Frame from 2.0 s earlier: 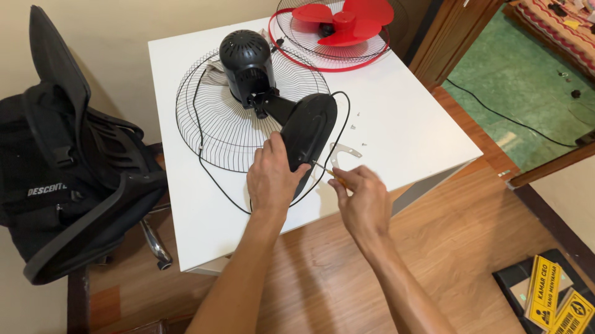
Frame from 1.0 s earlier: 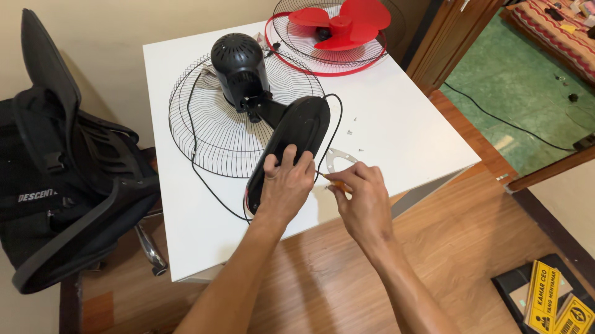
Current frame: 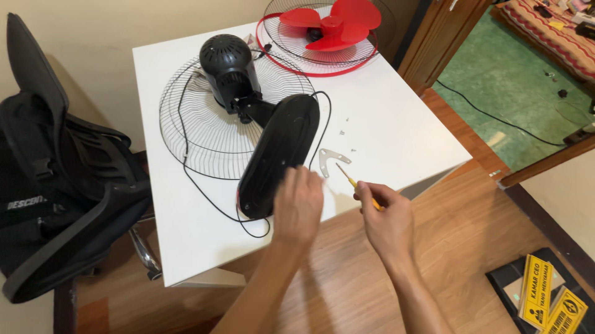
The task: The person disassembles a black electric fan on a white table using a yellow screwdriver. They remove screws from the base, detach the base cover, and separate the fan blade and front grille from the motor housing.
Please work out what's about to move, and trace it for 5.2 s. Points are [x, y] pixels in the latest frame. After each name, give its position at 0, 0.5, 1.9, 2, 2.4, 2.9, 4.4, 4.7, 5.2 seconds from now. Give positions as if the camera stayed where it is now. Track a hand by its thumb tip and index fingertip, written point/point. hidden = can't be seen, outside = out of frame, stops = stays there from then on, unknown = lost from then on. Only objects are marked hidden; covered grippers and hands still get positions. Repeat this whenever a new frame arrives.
yellow screwdriver: [358, 187] [350, 198] [304, 219] [304, 220] [305, 219] [302, 218] [305, 211] [300, 213] [306, 211]
black oval base cover: [280, 156] [280, 156] [292, 146] stops
small silver screw: [307, 173] [322, 185] [328, 187] stops
left hand: [319, 183]/[312, 184] [323, 195]/[319, 186] [282, 197]/[246, 185] stops
right hand: [359, 185]/[359, 185] [352, 200]/[350, 199] [306, 220]/[306, 213] [307, 220]/[306, 213] [308, 217]/[307, 212] [309, 219]/[300, 224] [310, 200]/[306, 211] [295, 218]/[298, 205] [297, 211]/[306, 199]

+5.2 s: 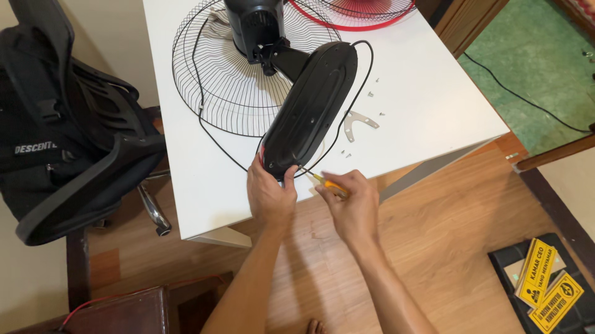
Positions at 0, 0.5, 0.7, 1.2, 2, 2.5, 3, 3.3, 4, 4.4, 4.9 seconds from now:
yellow screwdriver: [324, 182] [325, 184] [323, 184] [322, 188] [321, 185] [335, 191] [377, 184] [377, 184] [299, 191] stops
small silver screw: hidden hidden [303, 168] hidden hidden [305, 169] [348, 170] [345, 158] [342, 164] stops
left hand: [295, 166]/[258, 152] [296, 166]/[258, 151] [299, 171]/[254, 145] [294, 166]/[304, 161] [294, 171]/[292, 180] [297, 163]/[289, 174] [346, 179]/[346, 175] [340, 168]/[337, 158] [272, 172]/[266, 149] stops
right hand: [316, 180]/[325, 169] [324, 177]/[328, 174] [328, 177]/[327, 190] [327, 184]/[329, 187] [318, 181]/[325, 169] [333, 186]/[339, 185] [382, 183]/[380, 185] [375, 186]/[376, 183] [304, 195]/[304, 190] stops

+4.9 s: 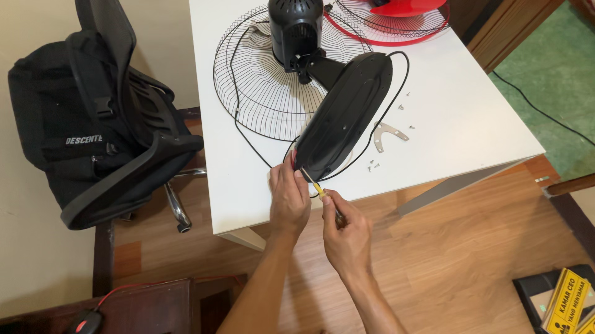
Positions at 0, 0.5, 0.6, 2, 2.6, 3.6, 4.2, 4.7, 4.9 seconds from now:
yellow screwdriver: [321, 192] [320, 189] [318, 189] [322, 180] [321, 181] [324, 181] [326, 184] [329, 183] [324, 179]
left hand: [299, 172]/[293, 150] [298, 174]/[292, 152] [298, 174]/[292, 154] [300, 171]/[289, 154] [300, 169]/[289, 154] [300, 167]/[287, 150] [302, 170]/[302, 156] stops
right hand: [327, 197]/[326, 191] [326, 193]/[327, 191] [320, 195]/[323, 184] [328, 173]/[328, 187] [314, 183]/[317, 170] [320, 189]/[328, 171] [316, 181]/[331, 167] [320, 180]/[335, 168] [324, 182]/[329, 177]

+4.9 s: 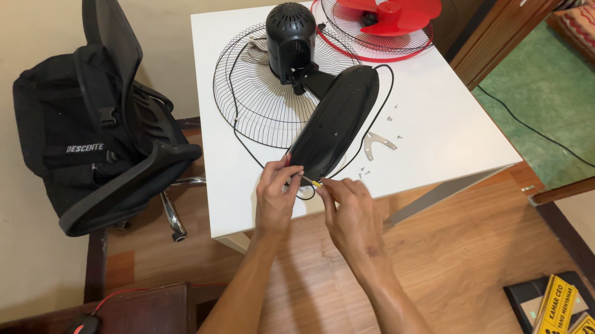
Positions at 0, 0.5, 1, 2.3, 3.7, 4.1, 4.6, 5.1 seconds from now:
yellow screwdriver: [320, 186] [357, 186] [386, 186] [382, 76] [449, 115] [431, 47] [391, 106] [403, 104]
black oval base cover: [334, 124] [337, 118] [337, 118] [323, 137] [420, 139] [423, 157] stops
black fan body with rear grille: [295, 69] [296, 60] [296, 60] [286, 54] [292, 70] stops
small silver screw: [301, 174] [329, 163] [355, 153] hidden hidden hidden hidden hidden
left hand: [300, 176]/[301, 168] [319, 176]/[314, 175] [364, 168]/[361, 156] [311, 105]/[330, 74] [420, 87]/[425, 78] [433, 38]/[433, 26] [411, 37]/[407, 28] [396, 44]/[390, 43]
right hand: [320, 189]/[325, 184] [352, 191]/[360, 184] [389, 192]/[386, 194] [358, 92]/[376, 95] [443, 142]/[445, 130] [419, 57]/[420, 73] [390, 117]/[396, 116] [404, 20]/[408, 35]

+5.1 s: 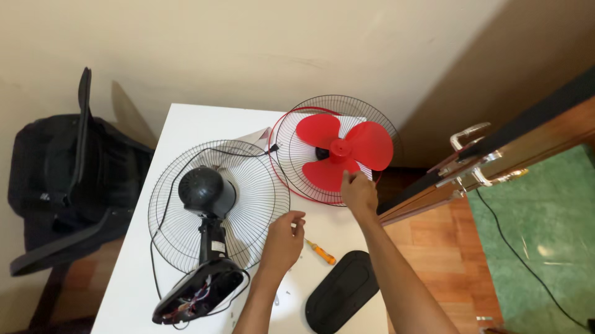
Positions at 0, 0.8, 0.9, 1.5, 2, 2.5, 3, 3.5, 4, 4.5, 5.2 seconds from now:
red fan blade: [341, 149] [339, 139] [340, 141] [325, 125] [276, 135] [240, 135] [252, 133] [257, 137] [226, 118] [206, 115] [199, 111]
small black blade knob: hidden hidden hidden hidden hidden hidden [326, 147] [288, 122] [226, 117] [208, 113] [198, 115]
black fan body with rear grille: [212, 215] [212, 215] [212, 215] [212, 215] [212, 215] [212, 215] [212, 215] [212, 215] [212, 215] [212, 215] [196, 210]
left hand: [300, 224]/[302, 215] [308, 226]/[313, 221] [307, 225]/[312, 221] [289, 185]/[286, 180] [265, 179]/[259, 175] [239, 186]/[232, 183] [249, 183]/[242, 181] [255, 187]/[246, 183] [243, 162]/[235, 159] [244, 153]/[245, 151] [200, 170]/[188, 160]
right hand: [345, 173]/[351, 181] [331, 169]/[331, 176] [331, 173]/[331, 178] [332, 162]/[330, 165] [325, 158]/[317, 164] [326, 152]/[329, 144] [321, 150]/[328, 142] [291, 129]/[295, 119] [229, 119]/[226, 111] [212, 114]/[209, 108] [201, 120]/[204, 110]

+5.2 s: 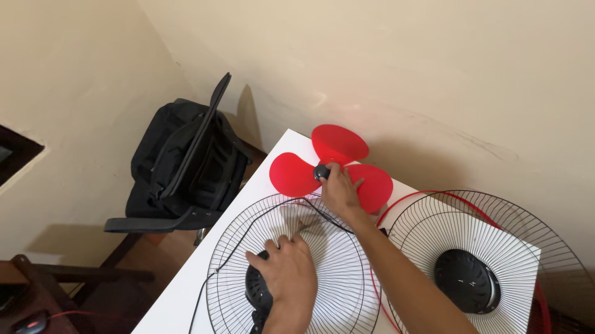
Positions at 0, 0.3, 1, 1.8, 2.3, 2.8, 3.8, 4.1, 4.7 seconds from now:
red fan blade: [325, 173] [320, 174] [319, 186] stops
small black blade knob: [322, 173] [316, 176] [344, 206] stops
black wire front grille: [472, 276] [472, 276] [472, 276] [467, 279] [462, 281] [456, 301] [367, 319] outside outside
round black grille cap: [467, 281] [467, 281] [467, 281] [463, 275] [460, 277] [446, 290] outside outside outside
black fan body with rear grille: [271, 302] [271, 309] [272, 323] stops
left hand: [297, 253]/[290, 233] [299, 273]/[296, 264] [397, 298]/[395, 277] [404, 322]/[403, 322] [401, 327]/[394, 312] outside/[381, 333] outside outside outside
right hand: [323, 179]/[330, 168] [319, 182]/[325, 171] [392, 234]/[395, 228] outside [532, 332]/[543, 327] [483, 310]/[484, 315] outside outside outside

